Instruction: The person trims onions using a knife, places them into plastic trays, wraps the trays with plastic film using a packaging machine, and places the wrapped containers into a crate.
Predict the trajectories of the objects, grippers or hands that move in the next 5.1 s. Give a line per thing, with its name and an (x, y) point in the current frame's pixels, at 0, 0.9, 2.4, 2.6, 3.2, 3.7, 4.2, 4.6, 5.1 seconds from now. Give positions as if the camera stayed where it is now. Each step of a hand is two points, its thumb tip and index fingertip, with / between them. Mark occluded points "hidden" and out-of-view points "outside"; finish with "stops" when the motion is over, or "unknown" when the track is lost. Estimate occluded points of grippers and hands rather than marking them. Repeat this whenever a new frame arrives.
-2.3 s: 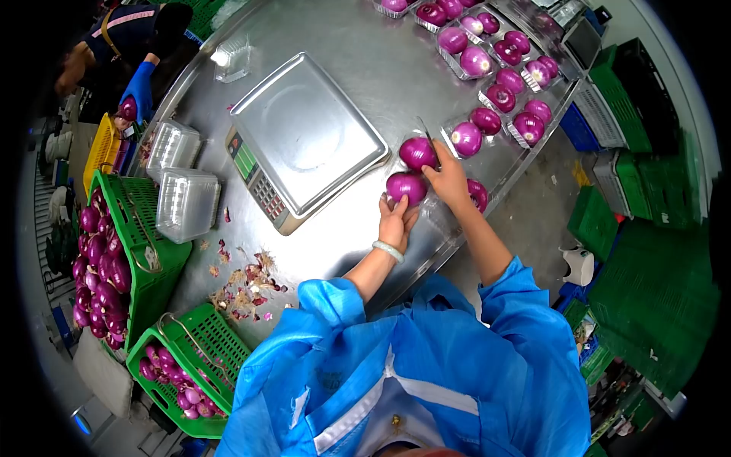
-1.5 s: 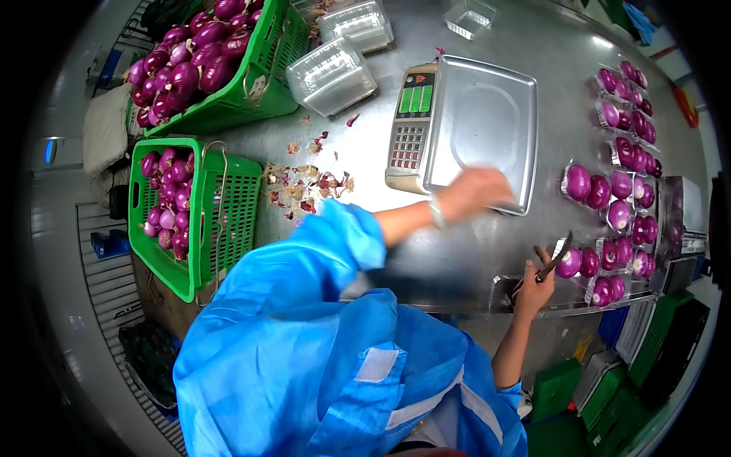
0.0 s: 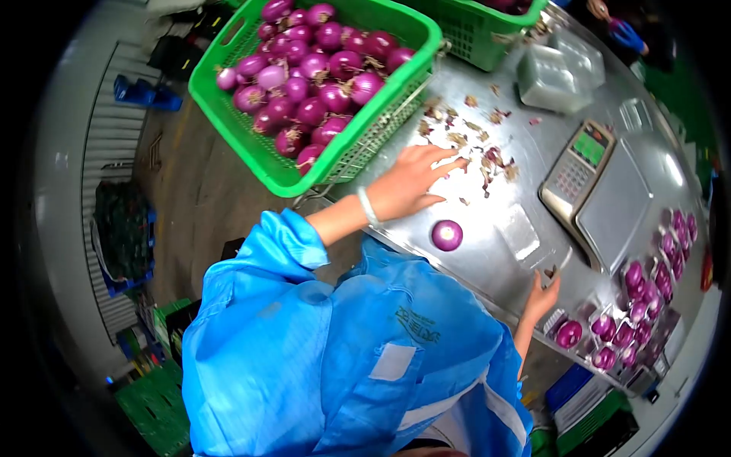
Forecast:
curved knife: (556, 272) hidden (440, 248) (431, 248) (443, 238) (434, 225) (469, 199) (498, 202) (449, 238)
red onion: (447, 235) (516, 212) (603, 205) stops
red onion: hidden (254, 65) (424, 231) (424, 239) (425, 238) (414, 199) (411, 175) (432, 212) (423, 205)
left hand: (441, 200)/(462, 164) (270, 62)/(245, 56) (403, 241)/(452, 197) (403, 252)/(451, 208) (413, 266)/(449, 202) (430, 224)/(412, 177) (431, 207)/(383, 137) (408, 201)/(445, 192) (378, 165)/(443, 183)
right hand: (540, 273)/(556, 267) (505, 227)/(535, 209) (470, 246)/(462, 206) (463, 245)/(460, 206) (473, 245)/(477, 208) (463, 232)/(471, 189) (432, 231)/(460, 183) (454, 216)/(472, 203) (468, 240)/(470, 208)

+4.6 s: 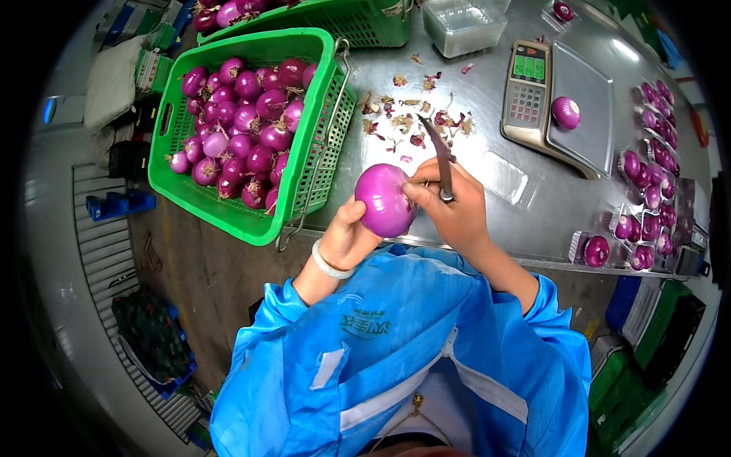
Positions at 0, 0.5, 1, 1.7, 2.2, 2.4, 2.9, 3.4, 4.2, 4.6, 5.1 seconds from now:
curved knife: (441, 160) (416, 215) (422, 206) (430, 194) (556, 226) (574, 225) (559, 205) (542, 202) (631, 280) (624, 306) (625, 290)
red onion: (565, 113) (565, 113) (565, 113) (565, 113) (565, 113) (570, 114) (535, 157) (493, 169) (635, 214) (676, 201) (671, 183)
red onion: (386, 200) (369, 202) (365, 224) (364, 218) (567, 219) (585, 214) (581, 199) (535, 194) (666, 245) (691, 216) (684, 198)
clear plastic tray: (505, 178) (505, 178) (505, 178) (505, 178) (505, 178) (505, 178) (505, 178) (491, 181) (629, 213) (676, 201) (674, 190)
left hand: (354, 200)/(394, 176) (317, 181)/(383, 168) (308, 204)/(381, 184) (346, 229)/(352, 162) (512, 167)/(506, 141) (560, 129)/(573, 99) (538, 176)/(545, 145) (473, 171)/(469, 151) (621, 219)/(629, 197) (666, 201)/(668, 190) (671, 202)/(667, 184)
right hand: (405, 193)/(416, 174) (437, 209)/(420, 179) (443, 205)/(432, 174) (443, 214)/(437, 177) (547, 227)/(541, 208) (565, 218)/(560, 215) (544, 197)/(549, 188) (530, 202)/(539, 200) (624, 274)/(625, 269) (620, 302)/(621, 297) (624, 281)/(625, 277)

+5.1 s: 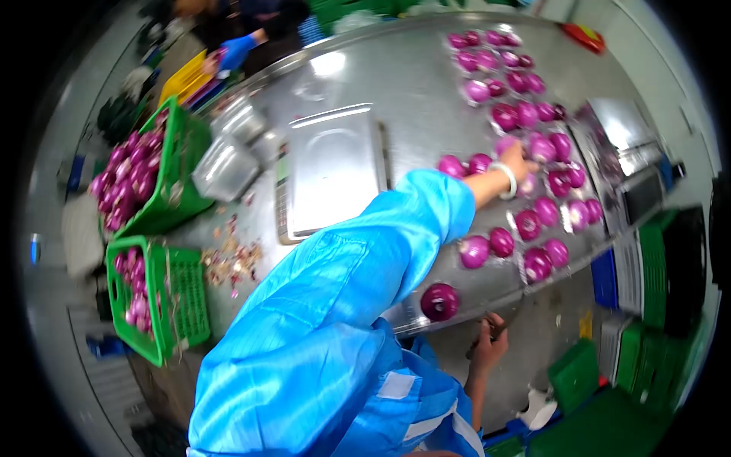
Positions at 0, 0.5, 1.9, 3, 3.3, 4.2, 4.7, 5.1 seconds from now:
curved knife: (496, 331) (402, 295) (277, 295) (159, 338) (169, 339) (160, 323) (174, 341) (208, 318)
red onion: (509, 149) (461, 156) hidden hidden hidden hidden hidden hidden
red onion: (540, 149) (498, 153) hidden hidden hidden hidden hidden hidden
clear plastic tray: (527, 151) (478, 156) hidden hidden hidden hidden hidden hidden
clear plastic tray: hidden (225, 166) (292, 290) stops
pale purple onion: hidden hidden (128, 312) (160, 338) (171, 344) (178, 343) (174, 347) (160, 352)
left hand: (537, 168)/(524, 149) (219, 181)/(213, 184) (136, 309)/(130, 308) (142, 347)/(149, 321) (154, 355)/(160, 326) (153, 344)/(169, 327) (149, 343)/(165, 337) (139, 357)/(150, 334)
right hand: (487, 321)/(488, 315) (384, 306)/(384, 298) (278, 312)/(277, 300) (166, 329)/(148, 322) (177, 332)/(158, 322) (162, 341)/(157, 330) (182, 338)/(165, 327) (218, 327)/(205, 314)

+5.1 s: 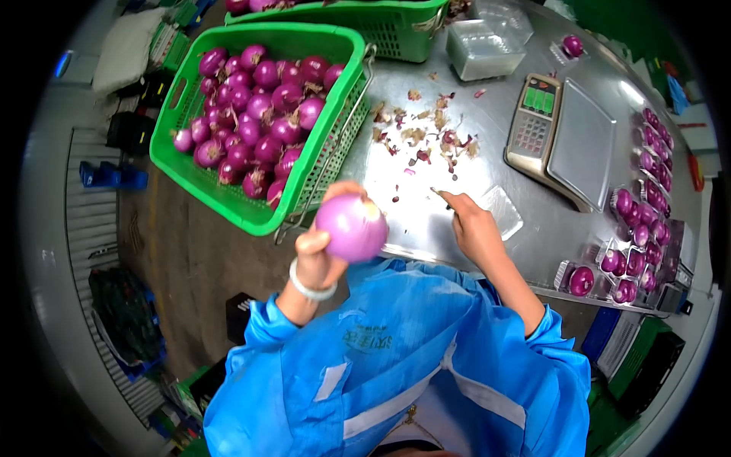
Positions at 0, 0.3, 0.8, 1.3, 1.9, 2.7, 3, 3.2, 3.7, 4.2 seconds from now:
curved knife: (445, 200) (432, 211) (527, 206) (510, 183) (457, 197) (418, 203) (428, 198) (469, 191) (425, 225) (457, 188)
pale purple onion: (351, 227) (389, 221) (511, 209) (497, 197) stops
red onion: hidden hidden hidden (207, 151) (212, 125) (374, 222) (388, 226) (406, 200) (390, 227) (349, 225)
left hand: (323, 233)/(358, 186) (381, 229)/(390, 170) (342, 182)/(344, 160) (201, 155)/(195, 136) (200, 137)/(207, 107) (367, 231)/(385, 188) (404, 264)/(400, 201) (403, 242)/(382, 164) (382, 236)/(402, 199) (355, 251)/(351, 185)
right hand: (459, 219)/(445, 194) (409, 250)/(410, 187) (500, 210)/(520, 201) (496, 197)/(506, 181) (454, 199)/(450, 183) (440, 214)/(422, 183) (424, 212)/(403, 210) (425, 226)/(432, 181) (454, 222)/(436, 193) (472, 213)/(454, 186)

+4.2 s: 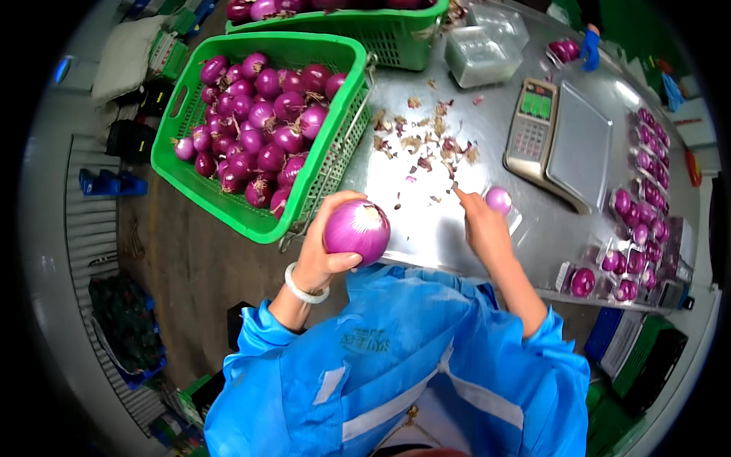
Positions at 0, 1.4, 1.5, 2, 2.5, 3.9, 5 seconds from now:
curved knife: (459, 194) (463, 217) (481, 223) (545, 226) hidden (616, 330) (597, 282)
clear plastic tray: (504, 213) (504, 213) (504, 213) (504, 213) (496, 221) (647, 255) (647, 256)
pale purple onion: (497, 201) (497, 201) (497, 201) (501, 203) (496, 209) (646, 251) (642, 251)
red onion: (356, 232) (411, 232) (428, 216) (526, 230) (516, 231) (656, 261) (652, 260)
left hand: (363, 257)/(357, 192) (403, 244)/(421, 205) (418, 208)/(427, 196) (500, 218)/(518, 197) (488, 219)/(510, 204) (654, 252)/(648, 236) (484, 66)/(478, 62)
right hand: (474, 218)/(456, 192) (463, 237)/(468, 206) (450, 252)/(474, 210) (519, 233)/(541, 221) (522, 236)/(542, 229) (612, 323)/(615, 320) (590, 280)/(593, 272)

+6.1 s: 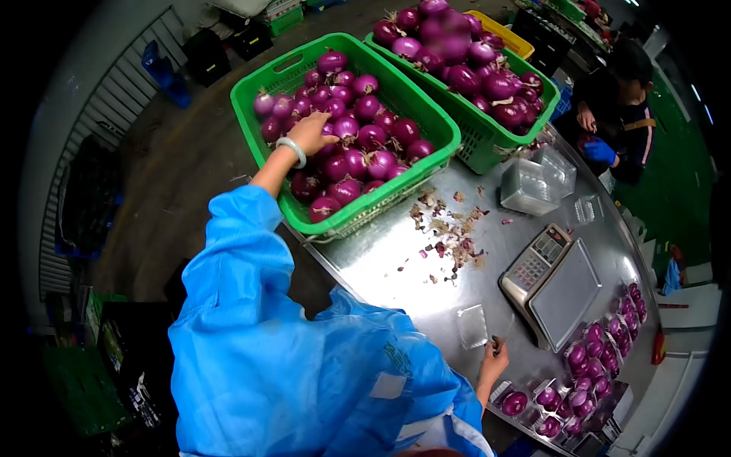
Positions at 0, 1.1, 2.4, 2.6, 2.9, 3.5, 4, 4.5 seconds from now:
curved knife: (497, 343) (464, 311) (433, 277) (475, 294) (472, 286) (441, 282) (442, 284) (473, 283)
red onion: hidden (362, 110) (428, 244) (429, 278) (427, 264) (422, 273) (419, 257) (423, 268)
left hand: (336, 137)/(328, 113) (351, 127)/(360, 96) (402, 226)/(439, 234) (422, 269)/(440, 266) (419, 252)/(437, 258) (413, 275)/(428, 256) (424, 284)/(422, 232) (426, 293)/(423, 248)
right hand: (490, 344)/(495, 338) (461, 317)/(465, 309) (410, 287)/(451, 250) (449, 279)/(459, 272) (471, 283)/(478, 266) (455, 294)/(456, 265) (460, 293)/(463, 263) (455, 296)/(469, 271)

